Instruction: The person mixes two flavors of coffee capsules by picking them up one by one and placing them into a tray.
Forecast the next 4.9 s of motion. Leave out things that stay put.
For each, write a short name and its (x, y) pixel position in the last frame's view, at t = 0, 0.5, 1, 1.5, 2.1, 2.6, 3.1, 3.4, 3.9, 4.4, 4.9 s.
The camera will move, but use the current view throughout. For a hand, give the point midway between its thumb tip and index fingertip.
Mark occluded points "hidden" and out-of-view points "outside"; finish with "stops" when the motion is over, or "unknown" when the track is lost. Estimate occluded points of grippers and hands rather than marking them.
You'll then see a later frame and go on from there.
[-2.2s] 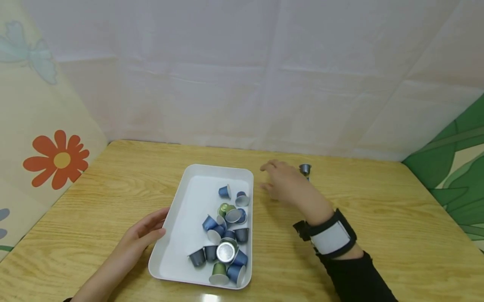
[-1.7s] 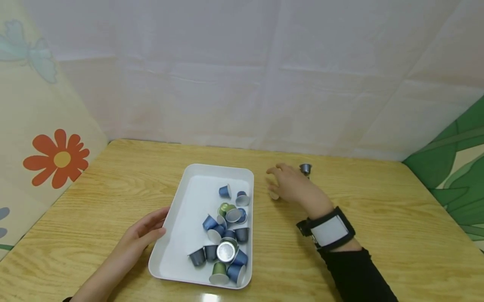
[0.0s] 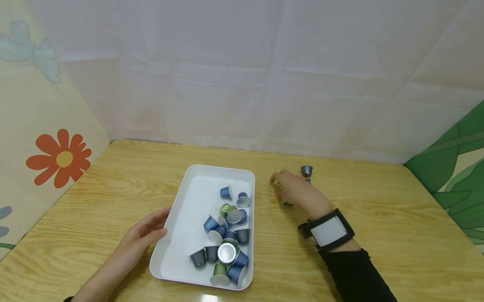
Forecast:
green coffee capsule: (278, 185) (278, 186) (279, 186) (276, 185) (269, 184) (255, 187) hidden hidden hidden hidden hidden
right hand: (284, 187) (285, 190) (283, 189) (279, 187) (271, 186) (259, 192) (246, 201) (240, 208) stops

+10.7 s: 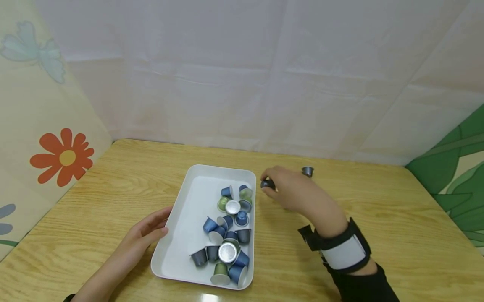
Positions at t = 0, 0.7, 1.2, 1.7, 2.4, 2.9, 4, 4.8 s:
dark gray coffee capsule: (268, 184) (252, 193) (239, 206) stops
right hand: (273, 186) (259, 198) (248, 208) (246, 213) (245, 212) (254, 204) (278, 206) (296, 221)

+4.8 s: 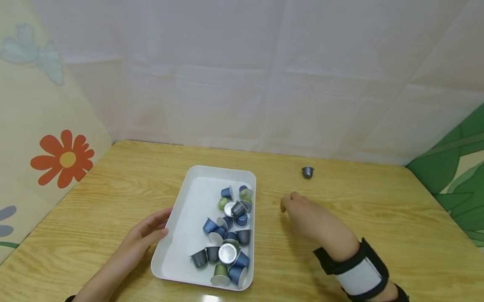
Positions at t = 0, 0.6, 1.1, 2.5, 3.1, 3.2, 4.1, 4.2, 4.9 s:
blue coffee capsule: hidden (287, 208) (286, 208) (286, 197) (265, 200) (261, 201) (238, 222) (237, 224) (237, 226)
right hand: (296, 221) (291, 209) (293, 210) (291, 197) (272, 200) (268, 203) (247, 223) (246, 225) (244, 228)

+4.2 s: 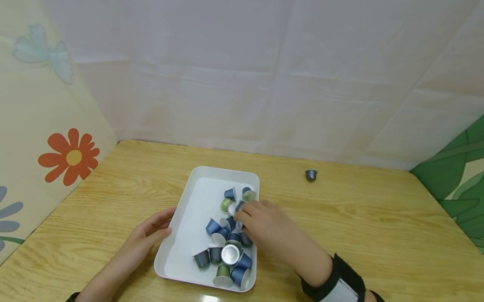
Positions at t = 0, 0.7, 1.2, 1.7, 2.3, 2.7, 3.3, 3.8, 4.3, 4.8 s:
dark gray coffee capsule: (311, 175) (311, 175) (311, 175) (311, 175) (311, 175) (311, 175) (311, 175) (311, 177) (312, 181) (313, 186)
right hand: (249, 226) (247, 229) (250, 222) (268, 199) (286, 184) (298, 178) (310, 177) (314, 178) (317, 182) (316, 190)

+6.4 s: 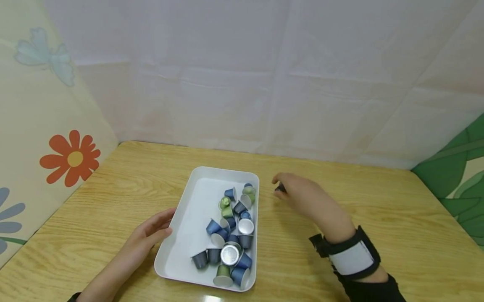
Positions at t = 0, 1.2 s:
right hand: (285, 189) (238, 226)

